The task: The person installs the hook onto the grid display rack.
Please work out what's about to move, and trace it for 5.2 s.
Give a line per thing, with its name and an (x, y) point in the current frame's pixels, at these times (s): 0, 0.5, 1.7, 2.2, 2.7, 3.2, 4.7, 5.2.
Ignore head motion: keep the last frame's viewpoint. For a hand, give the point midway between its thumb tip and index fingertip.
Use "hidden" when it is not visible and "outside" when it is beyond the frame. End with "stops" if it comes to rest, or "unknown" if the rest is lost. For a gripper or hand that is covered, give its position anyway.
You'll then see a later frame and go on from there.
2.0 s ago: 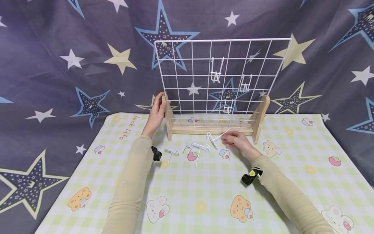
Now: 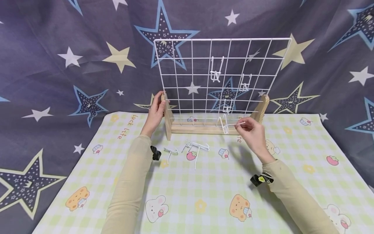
large white wire hook: (226, 125) (230, 119) (246, 112) (254, 106) (263, 90) (271, 71) stops
right hand: (232, 124) (239, 120) (256, 114) (265, 108) (276, 93) (286, 71) (273, 76) (268, 83)

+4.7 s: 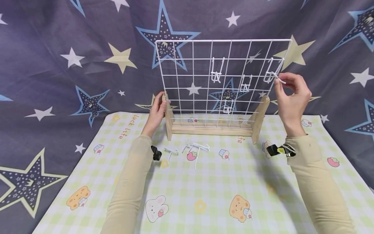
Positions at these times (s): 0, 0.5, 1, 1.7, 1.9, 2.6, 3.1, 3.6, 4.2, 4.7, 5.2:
left hand: (161, 96) (161, 96) (161, 96) (161, 96) (161, 96) (161, 96) (158, 100) (153, 110) (156, 117) (159, 123) (165, 129)
right hand: (273, 77) (268, 84) (266, 91) (263, 94) (261, 94) stops

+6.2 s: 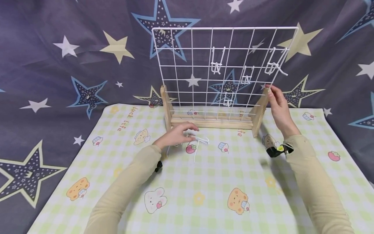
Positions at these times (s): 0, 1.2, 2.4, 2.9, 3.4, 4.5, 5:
large white wire hook: (199, 141) (199, 139) (193, 125) (192, 121) (195, 116) (185, 98) (172, 84)
left hand: (192, 134) (194, 135) (186, 122) (185, 119) (187, 113) (177, 94) (165, 81)

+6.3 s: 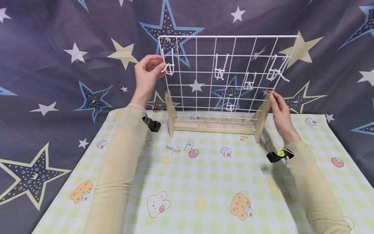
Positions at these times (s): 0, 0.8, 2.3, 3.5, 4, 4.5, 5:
left hand: (161, 62) (161, 68) (160, 97) (156, 112) (155, 112) (155, 113) (159, 116)

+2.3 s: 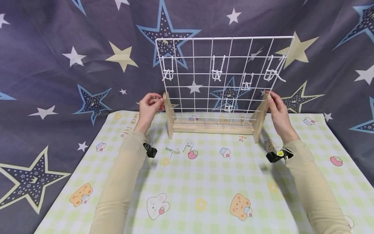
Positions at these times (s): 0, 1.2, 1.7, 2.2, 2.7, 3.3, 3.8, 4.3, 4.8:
left hand: (158, 99) (155, 114) (154, 114) (154, 115) (158, 118) (164, 124) (172, 129) (180, 136) (183, 138)

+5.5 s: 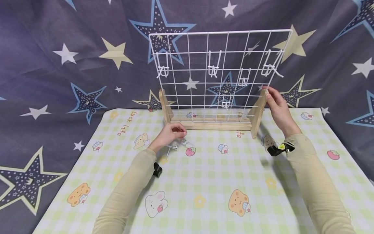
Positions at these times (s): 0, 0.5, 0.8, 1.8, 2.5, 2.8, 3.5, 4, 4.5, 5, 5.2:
small white wire hook: (186, 142) (188, 140) (188, 140) (190, 133) (189, 123) (188, 122) (184, 117) (181, 114) (181, 111) (187, 107) (189, 106)
left hand: (182, 133) (183, 134) (183, 135) (183, 131) (177, 122) (175, 120) (170, 115) (167, 112) (168, 111) (174, 107) (176, 106)

